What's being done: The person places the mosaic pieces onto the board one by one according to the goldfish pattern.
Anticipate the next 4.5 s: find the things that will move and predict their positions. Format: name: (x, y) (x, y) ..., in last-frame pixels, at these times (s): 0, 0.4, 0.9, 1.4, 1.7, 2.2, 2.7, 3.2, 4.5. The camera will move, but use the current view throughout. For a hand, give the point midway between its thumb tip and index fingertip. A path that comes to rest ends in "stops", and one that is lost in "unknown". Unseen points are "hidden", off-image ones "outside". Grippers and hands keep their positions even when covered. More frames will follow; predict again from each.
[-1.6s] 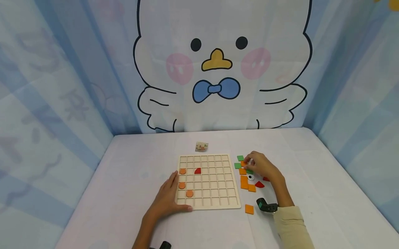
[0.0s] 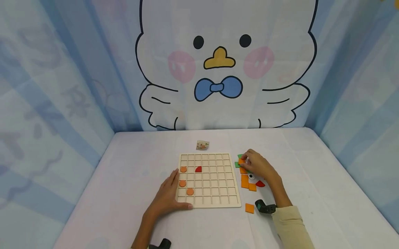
orange square tile: (241, 161) (233, 165) (220, 171) (205, 175) (200, 177) stops
right hand: (241, 162) (233, 165) (220, 172) (206, 175) (201, 176) (198, 175) (198, 175) (206, 172) (247, 173)

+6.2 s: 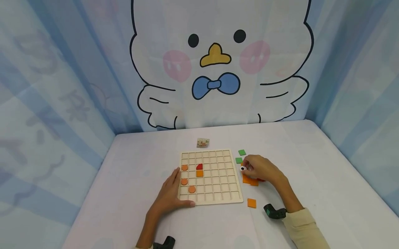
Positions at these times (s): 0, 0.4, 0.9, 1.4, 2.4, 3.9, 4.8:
white round eye piece: (243, 169) (233, 171) (216, 175) (203, 179) (200, 180) stops
right hand: (243, 169) (233, 172) (217, 175) (204, 179) (201, 181) (215, 172) (242, 164)

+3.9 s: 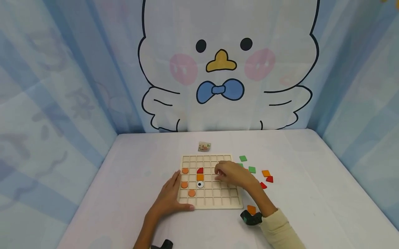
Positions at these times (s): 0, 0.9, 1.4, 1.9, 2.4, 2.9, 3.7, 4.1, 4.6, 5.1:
red quarter-circle tile: (263, 186) (263, 186) (263, 186) (260, 182) (257, 179) (256, 180) (253, 176) (241, 177) (225, 180) (210, 188)
right hand: (216, 176) (243, 169) (255, 177) (259, 183) (257, 180) (257, 179) (253, 178) (243, 178) (225, 181) (210, 189)

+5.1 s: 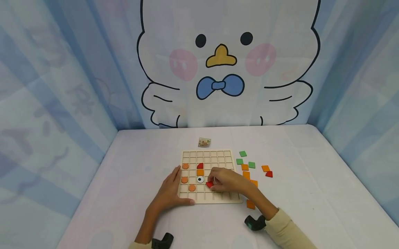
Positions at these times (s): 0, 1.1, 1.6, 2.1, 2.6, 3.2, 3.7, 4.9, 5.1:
red quarter-circle tile: (209, 184) (200, 187) stops
orange square tile: (245, 167) (245, 167) (245, 167) (245, 167) (245, 167) (245, 167) (245, 167) (238, 166) (232, 167)
right hand: (210, 185) (201, 187) (202, 187) (206, 184) (220, 178) (242, 169) (245, 168) (238, 166) (232, 167)

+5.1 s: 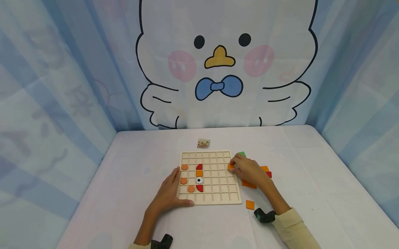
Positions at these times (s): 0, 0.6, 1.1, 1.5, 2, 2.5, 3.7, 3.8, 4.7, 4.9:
orange square tile: (231, 167) (212, 172) (207, 173) stops
right hand: (231, 168) (212, 171) (207, 174) (207, 173) (207, 174) (210, 171) (242, 174) stops

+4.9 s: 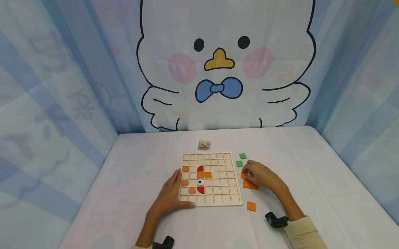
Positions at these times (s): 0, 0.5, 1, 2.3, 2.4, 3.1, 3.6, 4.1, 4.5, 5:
orange square tile: (244, 175) (241, 173) (230, 175) (209, 182) stops
right hand: (244, 176) (241, 174) (230, 176) (208, 181) (207, 181) (210, 180) (221, 176) (239, 175) (245, 181) (246, 184)

